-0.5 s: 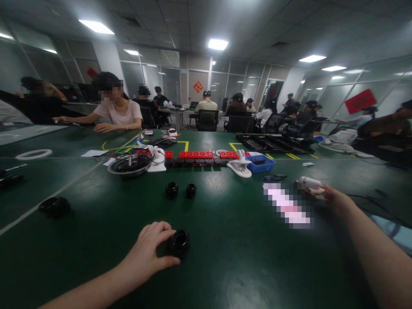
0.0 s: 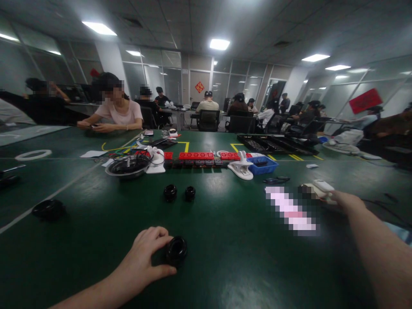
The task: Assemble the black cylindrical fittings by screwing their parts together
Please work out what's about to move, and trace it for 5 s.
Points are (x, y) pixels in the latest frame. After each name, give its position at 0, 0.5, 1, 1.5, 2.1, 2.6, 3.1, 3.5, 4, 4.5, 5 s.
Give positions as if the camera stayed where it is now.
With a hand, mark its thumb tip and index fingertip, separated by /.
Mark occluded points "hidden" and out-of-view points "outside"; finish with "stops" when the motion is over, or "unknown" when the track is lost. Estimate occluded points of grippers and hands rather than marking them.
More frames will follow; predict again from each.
black threaded fitting body: (175, 255) (175, 254) (177, 254) (176, 255) (178, 253) (171, 253) (166, 255) (169, 254) (176, 251) stops
black fitting cap nut: (177, 246) (178, 246) (179, 244) (180, 244) (177, 247) (166, 252) (160, 255) (165, 253) (172, 247) (176, 244) (178, 244)
small white block with orange strap: hidden (335, 197) (357, 225) stops

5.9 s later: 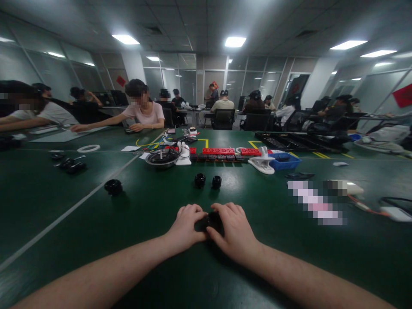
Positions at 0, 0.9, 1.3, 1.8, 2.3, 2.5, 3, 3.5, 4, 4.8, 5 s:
black threaded fitting body: (211, 225) (207, 225) (205, 226) (204, 226) (201, 226) (203, 226) (207, 221) stops
black fitting cap nut: (214, 218) (210, 219) (208, 221) (205, 221) (204, 221) (206, 219) (209, 214) (210, 213) (212, 214) stops
right hand: (212, 228)/(211, 210) (208, 230)/(205, 211) (206, 230)/(201, 213) (205, 233)/(198, 217) (206, 242)/(199, 228) (210, 242)/(203, 231) (213, 233)/(208, 226) (216, 218)/(215, 213) (208, 223)/(212, 208) (205, 227)/(209, 207) (205, 229)/(209, 212)

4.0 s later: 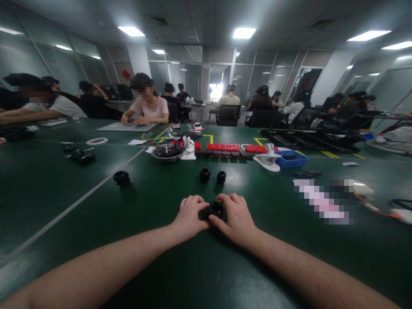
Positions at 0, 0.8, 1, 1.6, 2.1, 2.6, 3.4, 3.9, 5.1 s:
right hand: (212, 216)/(216, 201) (209, 219)/(214, 201) (210, 221)/(214, 205) (216, 219)/(215, 198) (216, 218)/(215, 195) (211, 217)/(211, 199) (208, 233)/(204, 213) (215, 234)/(214, 223) (210, 220)/(216, 204)

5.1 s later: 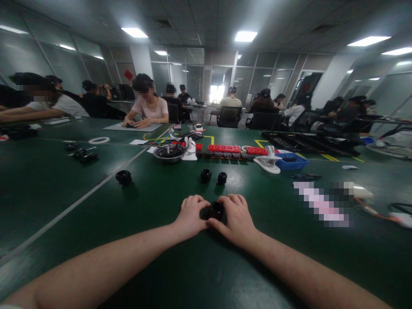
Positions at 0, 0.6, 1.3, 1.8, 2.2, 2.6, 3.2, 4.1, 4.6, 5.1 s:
right hand: (211, 220)/(217, 204) (213, 216)/(216, 202) (214, 217)/(217, 197) (216, 217)/(217, 197) (211, 216)/(212, 200) (208, 221)/(206, 207) (211, 232)/(206, 220) (222, 213)/(220, 207) (217, 214)/(218, 202) (210, 222)/(213, 205)

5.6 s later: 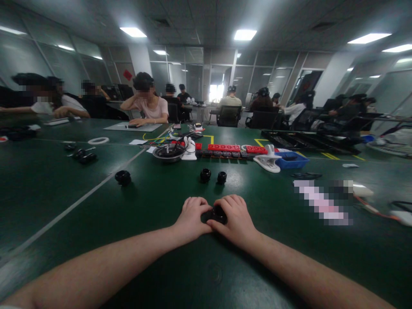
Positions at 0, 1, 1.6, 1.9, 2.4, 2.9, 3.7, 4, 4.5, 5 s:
black fitting cap nut: (219, 211) (217, 210) (218, 210) (218, 209) (215, 212) (212, 209) (215, 205) (215, 204) (217, 208) (215, 210)
left hand: (213, 226)/(213, 214) (213, 225)/(212, 214) (218, 228)/(212, 214) (218, 228)/(213, 213) (213, 224)/(212, 213) (214, 222)/(211, 212) (215, 219)/(209, 206) (214, 219)/(208, 206) (212, 222)/(210, 210) (211, 225)/(212, 214)
right hand: (211, 222)/(215, 208) (211, 221)/(212, 200) (216, 212)/(213, 199) (217, 212)/(215, 198) (211, 221)/(207, 206) (213, 231)/(209, 217) (219, 212)/(219, 197) (215, 214)/(218, 194) (208, 220)/(214, 193) (209, 219)/(209, 202)

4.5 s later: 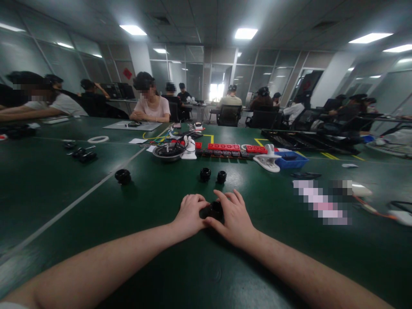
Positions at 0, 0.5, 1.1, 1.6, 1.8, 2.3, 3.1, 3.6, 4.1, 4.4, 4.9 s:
black threaded fitting body: (212, 212) (211, 214) (206, 215) (206, 216) (208, 215) (212, 218) (217, 215) (218, 215) (217, 215) (216, 213) (202, 196)
black fitting cap nut: (216, 207) (215, 209) (210, 211) (210, 212) (212, 211) (210, 213) (236, 189) (240, 207) (240, 216) stops
left hand: (212, 220)/(210, 209) (210, 223)/(212, 213) (210, 220)/(211, 211) (211, 220)/(211, 211) (214, 222)/(211, 211) (220, 226)/(212, 210) (221, 227)/(214, 209) (221, 227)/(214, 210) (221, 226)/(214, 211) (220, 224)/(215, 205) (206, 204)/(199, 192)
right hand: (208, 218)/(214, 192) (209, 217)/(208, 200) (210, 214)/(212, 208) (207, 211)/(214, 204) (212, 214)/(213, 207) (215, 218)/(213, 210) (232, 200)/(230, 181) (237, 216)/(239, 194) (236, 226)/(234, 209) stops

